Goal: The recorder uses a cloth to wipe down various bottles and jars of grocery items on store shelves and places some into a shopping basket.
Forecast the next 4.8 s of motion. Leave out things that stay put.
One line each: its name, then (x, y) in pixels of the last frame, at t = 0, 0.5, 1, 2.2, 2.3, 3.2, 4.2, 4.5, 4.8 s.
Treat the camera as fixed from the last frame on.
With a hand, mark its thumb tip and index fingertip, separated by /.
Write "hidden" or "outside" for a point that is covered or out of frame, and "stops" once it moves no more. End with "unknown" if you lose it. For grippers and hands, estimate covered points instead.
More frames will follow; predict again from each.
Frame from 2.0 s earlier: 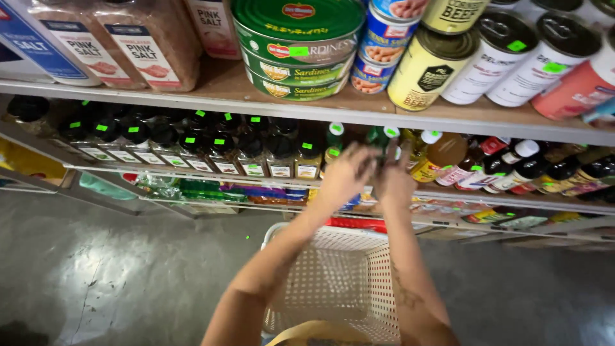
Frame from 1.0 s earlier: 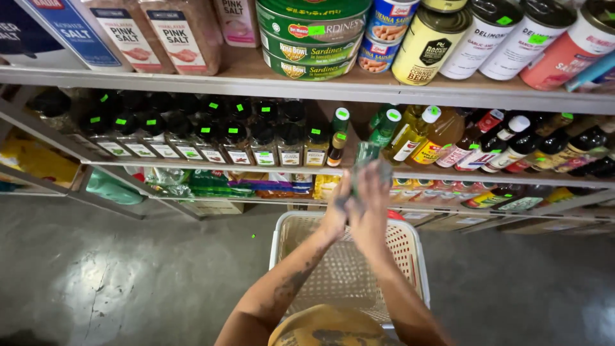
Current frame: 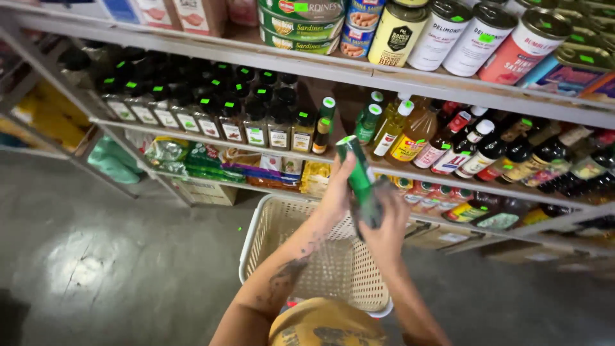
gray cloth: (371, 210) (365, 201) (361, 233) (315, 203) (323, 211) (326, 195) (332, 209) (395, 152) (337, 157)
green sauce bottle: (357, 173) (348, 185) (351, 172) (311, 168) (313, 164) (320, 148) (316, 159) (320, 171) (333, 191)
left hand: (359, 154)/(351, 144) (330, 171)/(360, 164) (352, 159)/(333, 141) (304, 146)/(304, 141) (302, 138)/(293, 136) (305, 117)/(322, 123) (298, 125)/(321, 134) (297, 136)/(320, 154) (318, 150)/(332, 159)
right hand: (358, 215)/(381, 190) (349, 232)/(347, 208) (356, 208)/(370, 187) (313, 200)/(333, 168) (314, 209)/(327, 183) (316, 183)/(335, 142) (337, 187)/(346, 171) (410, 137)/(420, 134) (329, 154)/(337, 146)

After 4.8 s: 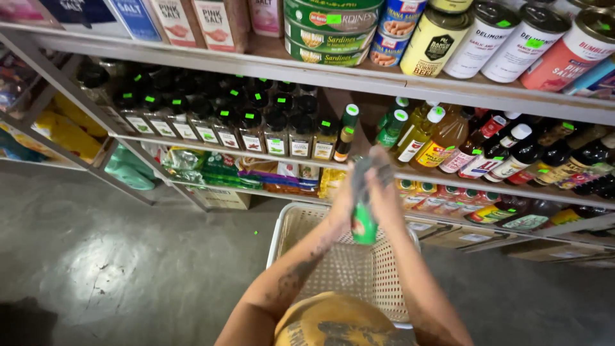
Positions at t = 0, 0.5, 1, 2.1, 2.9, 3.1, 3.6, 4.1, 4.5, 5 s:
gray cloth: (369, 173) (373, 150) (385, 162) (382, 198) (367, 215) (376, 230) (383, 204) (373, 178) (371, 169) (371, 169)
green sauce bottle: (362, 207) (363, 205) (362, 183) (364, 178) (373, 177) (377, 190) (387, 181) (375, 148) (366, 138) (366, 138)
left hand: (346, 164)/(360, 172) (350, 170)/(366, 165) (348, 146)/(364, 155) (355, 152)/(370, 160) (366, 157)/(369, 165) (382, 172)/(376, 168) (399, 189)/(397, 160) (374, 153)/(379, 130) (367, 139)/(368, 118) (370, 139)/(365, 116)
right hand: (362, 171)/(368, 161) (370, 173)/(379, 149) (378, 171)/(383, 164) (373, 195)/(384, 188) (368, 192)/(379, 179) (361, 216)/(380, 188) (381, 191)/(396, 173) (369, 157)/(379, 144) (362, 152)/(374, 146) (364, 151)/(372, 147)

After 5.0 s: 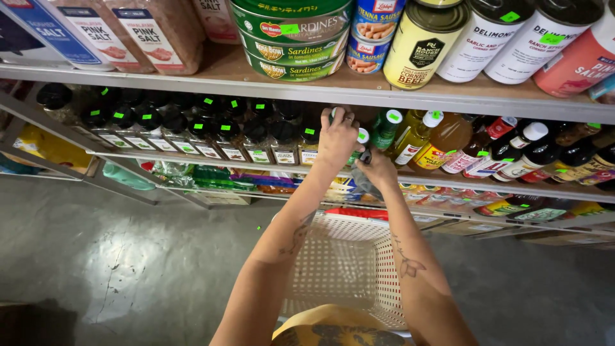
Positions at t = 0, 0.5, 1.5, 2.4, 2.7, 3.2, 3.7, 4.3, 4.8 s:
gray cloth: (365, 179) (365, 178) (388, 174) (378, 206) (331, 249) (406, 284) (473, 281) (470, 307) (414, 265)
green sauce bottle: (385, 131) (385, 131) (383, 156) (359, 226) (344, 218) (380, 231) (432, 266) (429, 281) (399, 224)
left hand: (361, 151)/(354, 126) (360, 152)/(355, 120) (383, 160)/(387, 155) (347, 215)/(348, 213) (323, 226)/(346, 219) (354, 232)/(359, 210) (427, 252)/(441, 271) (462, 313)/(444, 275) (400, 234)/(399, 212)
right hand: (356, 160)/(366, 154) (360, 160)/(369, 156) (379, 174)/(395, 157) (369, 220)/(382, 199) (321, 255)/(328, 234) (360, 279)/(385, 259) (461, 284)/(456, 267) (464, 296)/(464, 282) (409, 263)/(425, 233)

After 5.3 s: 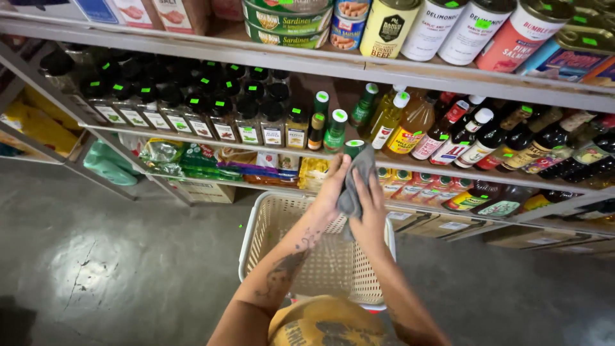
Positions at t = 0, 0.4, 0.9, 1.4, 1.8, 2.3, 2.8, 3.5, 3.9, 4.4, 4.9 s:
gray cloth: (357, 185) (359, 208) (362, 174) (389, 222) (387, 201) (369, 178) (345, 192) (316, 170) (331, 206) (357, 196) (363, 200)
green sauce bottle: (352, 163) (342, 188) (349, 170) (373, 176) (376, 195) (349, 188) (328, 180) (307, 146) (320, 147) (338, 167) (355, 164)
left hand: (352, 154)/(347, 150) (351, 160)/(334, 152) (345, 150)/(344, 142) (363, 147)/(360, 136) (377, 163)/(365, 155) (339, 152)/(346, 153) (328, 143)/(332, 144) (309, 127)/(304, 129) (305, 116)/(310, 114) (354, 154)/(337, 133) (349, 178)/(337, 160)
right hand: (352, 201)/(359, 170) (347, 207)/(364, 177) (352, 178)/(366, 150) (379, 199)/(391, 175) (373, 200)/(389, 169) (354, 176)/(358, 169) (335, 142)/(339, 148) (310, 179)/(319, 144) (328, 176)/(335, 173) (325, 188)/(347, 153) (349, 181)/(361, 163)

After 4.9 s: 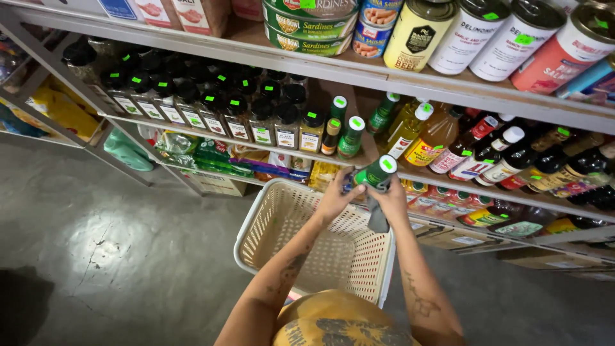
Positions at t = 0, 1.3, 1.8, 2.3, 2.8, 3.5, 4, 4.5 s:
gray cloth: (379, 211) (372, 175) (367, 175) (359, 171) (357, 172) (364, 176) stops
green sauce bottle: (374, 174) (363, 139) (358, 146) (355, 143) (354, 141) (357, 133) stops
left hand: (366, 188)/(355, 168) (361, 147)/(347, 139) (358, 148)/(342, 141) (360, 161)/(341, 146) (359, 161)/(341, 148) (366, 155)/(345, 142) (366, 154)/(349, 145) (367, 152)/(351, 142)
right hand: (365, 190)/(380, 172) (356, 159)/(368, 139) (354, 160)/(366, 142) (351, 171)/(367, 143) (358, 165)/(367, 138) (356, 155)/(366, 136) (354, 152)/(366, 136) (357, 154)/(365, 147)

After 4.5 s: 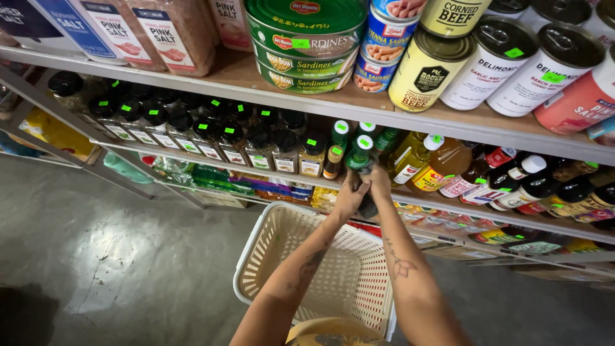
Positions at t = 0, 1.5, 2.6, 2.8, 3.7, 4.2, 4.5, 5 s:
gray cloth: (366, 198) (396, 225) (429, 261) (431, 291) outside outside (404, 311) (368, 286)
green sauce bottle: (386, 140) (376, 204) (425, 234) (426, 253) (430, 325) (410, 295) (418, 270) (365, 238)
left hand: (371, 180)/(354, 166) (375, 220)/(369, 185) (409, 245)/(409, 231) (425, 252)/(416, 233) (430, 302)/(421, 273) (425, 281)/(423, 272) (444, 293)/(414, 251) (377, 213)/(362, 208)
right hand: (361, 174)/(369, 166) (383, 230)/(395, 198) (417, 247)/(448, 224) (428, 269)/(434, 250) outside/(461, 307) (418, 325)/(417, 283) (391, 283)/(430, 246) (349, 276)/(388, 234)

